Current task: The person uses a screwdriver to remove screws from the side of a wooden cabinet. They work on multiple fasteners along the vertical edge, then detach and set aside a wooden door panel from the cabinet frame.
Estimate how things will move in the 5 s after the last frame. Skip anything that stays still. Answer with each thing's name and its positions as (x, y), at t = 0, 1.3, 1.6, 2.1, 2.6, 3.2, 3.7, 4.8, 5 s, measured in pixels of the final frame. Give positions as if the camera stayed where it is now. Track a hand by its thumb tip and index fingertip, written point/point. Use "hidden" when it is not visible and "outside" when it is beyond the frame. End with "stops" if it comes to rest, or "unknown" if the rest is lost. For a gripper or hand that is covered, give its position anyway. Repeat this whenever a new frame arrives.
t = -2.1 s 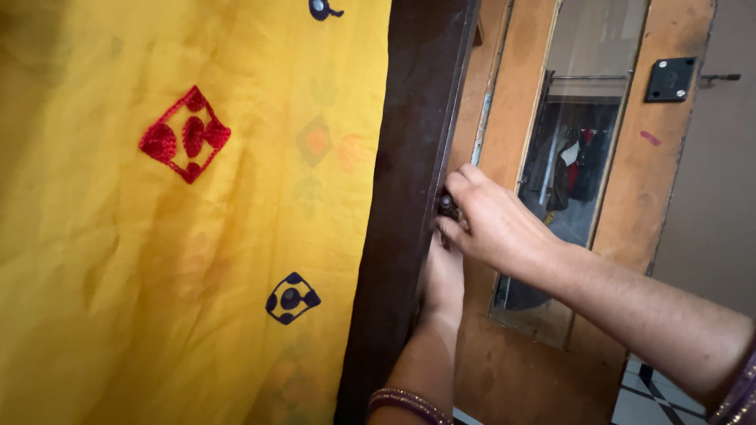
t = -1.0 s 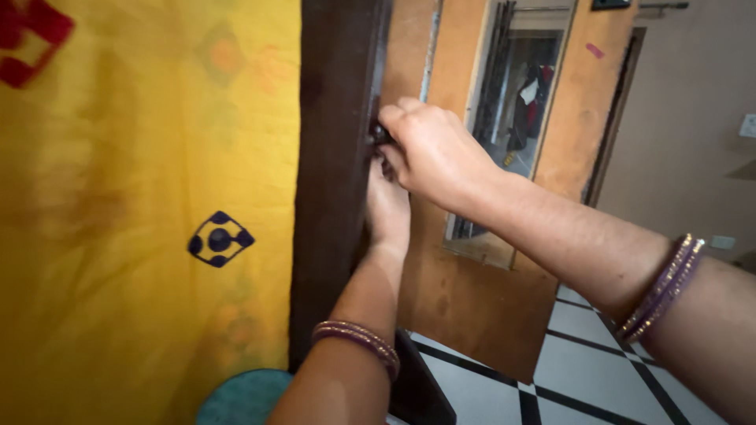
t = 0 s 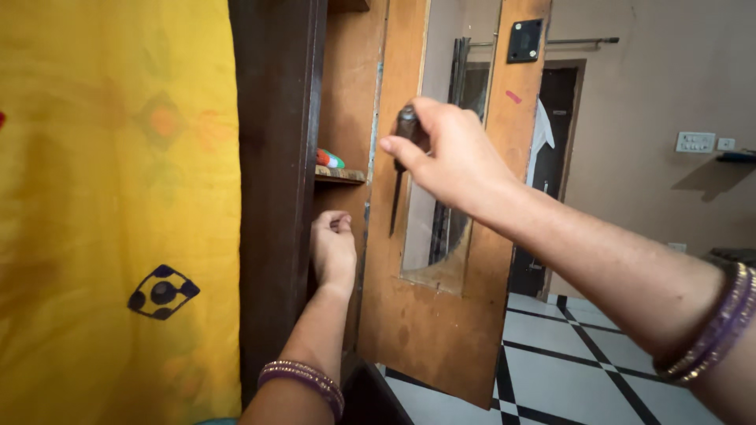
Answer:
long screwdriver with dark handle: (403, 148) (397, 207) (401, 209) (405, 212) (418, 231) (393, 282) (347, 364) (363, 398) (353, 392)
left hand: (346, 217)/(345, 216) (372, 202)/(374, 195) (367, 204)/(373, 191) (376, 200)/(369, 187) (344, 194)/(342, 194) (326, 232)/(330, 232) (336, 224)/(338, 224) (348, 293)/(338, 297) (333, 295)/(332, 294)
right hand: (383, 140)/(410, 140) (375, 170)/(389, 178) (375, 170)/(391, 176) (376, 176)/(392, 180) (395, 216)/(417, 214) (379, 297)/(381, 279) (359, 373)/(344, 348) outside/(355, 424) outside/(339, 416)

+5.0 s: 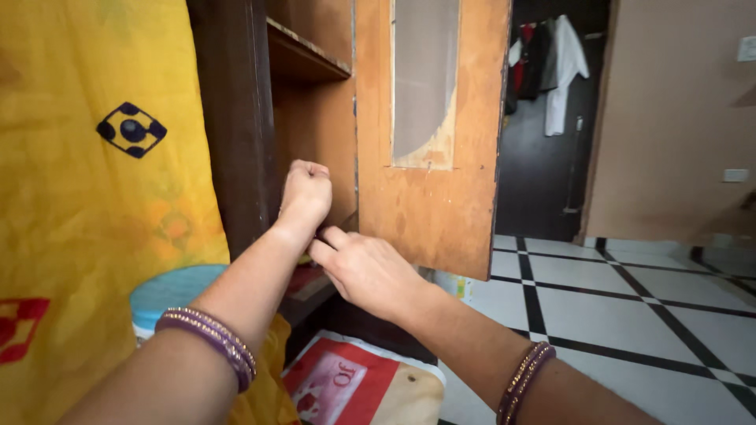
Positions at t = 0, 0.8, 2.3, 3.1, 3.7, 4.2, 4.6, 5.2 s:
long screwdriver with dark handle: (331, 230) hidden (295, 157) (288, 169) stops
left hand: (319, 166)/(319, 169) (318, 149)/(321, 165) (325, 179)/(312, 176) stops
right hand: (327, 264)/(317, 252) (335, 268)/(315, 248) (293, 168)/(300, 156) (294, 179)/(290, 166) (293, 179)/(285, 164) (298, 180)/(292, 164) (297, 178)/(297, 168) (296, 182)/(299, 171)

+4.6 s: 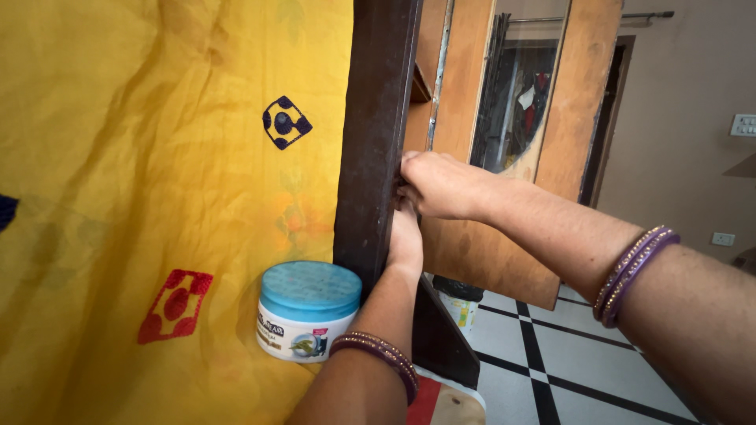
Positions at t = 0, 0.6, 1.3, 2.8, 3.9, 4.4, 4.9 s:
long screwdriver with dark handle: (400, 182) (403, 184) (403, 191) (389, 208) (394, 207) (395, 198) (396, 188)
left hand: (408, 191)/(402, 187) (408, 191)/(400, 184) (408, 194)/(398, 185) (376, 190)/(392, 177) (385, 191)/(394, 177) (377, 189)/(393, 174) (377, 187)/(389, 174)
right hand: (410, 192)/(407, 182) (409, 195)/(410, 185) (406, 204)/(400, 195) (399, 213)/(396, 191) (408, 205)/(404, 183) (400, 193)/(400, 184) (396, 198)/(403, 173)

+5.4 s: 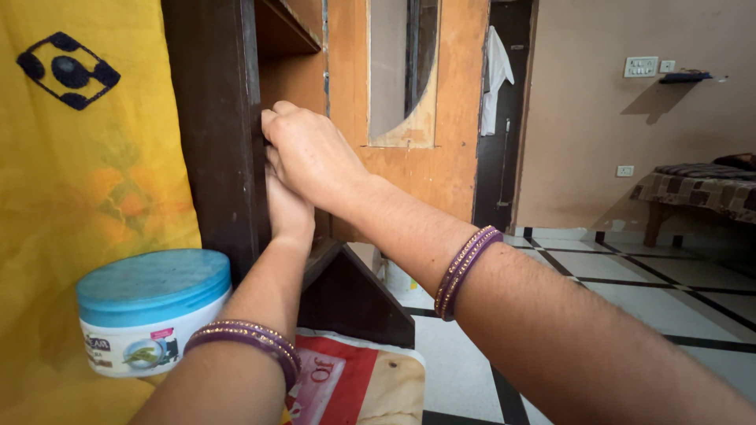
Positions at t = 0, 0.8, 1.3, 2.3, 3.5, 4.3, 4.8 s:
left hand: (255, 162)/(249, 147) (280, 148)/(292, 132) (281, 150)/(291, 127) (298, 158)/(282, 156) (305, 161)/(291, 160) (302, 147)/(284, 142) (305, 155)/(288, 152)
right hand: (273, 148)/(273, 137) (273, 150)/(268, 138) (273, 147)/(269, 115) (280, 146)/(284, 131) (279, 141)/(264, 132) (281, 137)/(262, 106) (272, 139)/(254, 132)

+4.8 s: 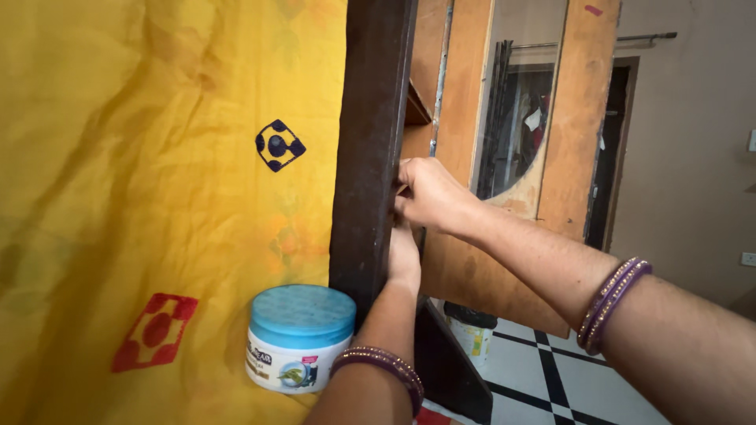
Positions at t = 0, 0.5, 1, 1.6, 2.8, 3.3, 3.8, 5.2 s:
long screwdriver with dark handle: (402, 189) (405, 190) (402, 191) (398, 191) (400, 191) (400, 195) (399, 193) (394, 206)
left hand: (404, 209)/(387, 205) (403, 206)/(379, 204) (404, 208)/(382, 205) (401, 209)/(393, 211) (401, 215)/(381, 201) (398, 227)/(386, 206) (406, 206)/(383, 205) (396, 216)/(380, 205)
right hand: (395, 201)/(380, 193) (396, 201)/(382, 193) (395, 201)/(376, 189) (394, 202)/(383, 192) (396, 201)/(396, 197) (396, 204)/(399, 199) (396, 205)/(399, 199) (393, 212)/(393, 204)

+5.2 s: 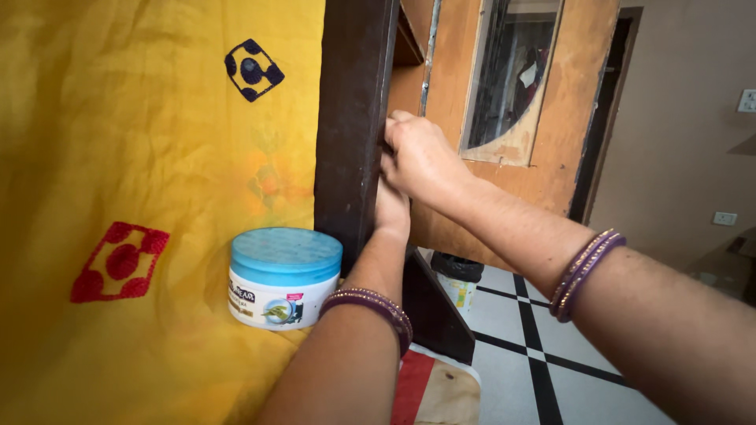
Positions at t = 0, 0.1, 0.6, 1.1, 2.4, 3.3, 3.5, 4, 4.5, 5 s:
long screwdriver with dark handle: (387, 148) (388, 145) (386, 141) (388, 139) (433, 168) (449, 252) (454, 247) (451, 263) (444, 281) (434, 284)
left hand: (388, 165)/(371, 154) (380, 168)/(369, 150) (385, 161)/(366, 146) (393, 155)/(373, 148) (393, 178)/(391, 178) (399, 174)/(402, 171) (409, 180)/(410, 178) (415, 182)/(415, 177) (413, 182)/(412, 178) (409, 181)/(409, 177)
right hand: (386, 154)/(387, 145) (387, 155)/(389, 148) (388, 149)/(378, 139) (391, 150)/(385, 130) (414, 147)/(436, 145) (433, 221)/(450, 227) (441, 214)/(454, 222) (435, 230)/(450, 238) (425, 253)/(444, 257) (427, 240)/(430, 230)

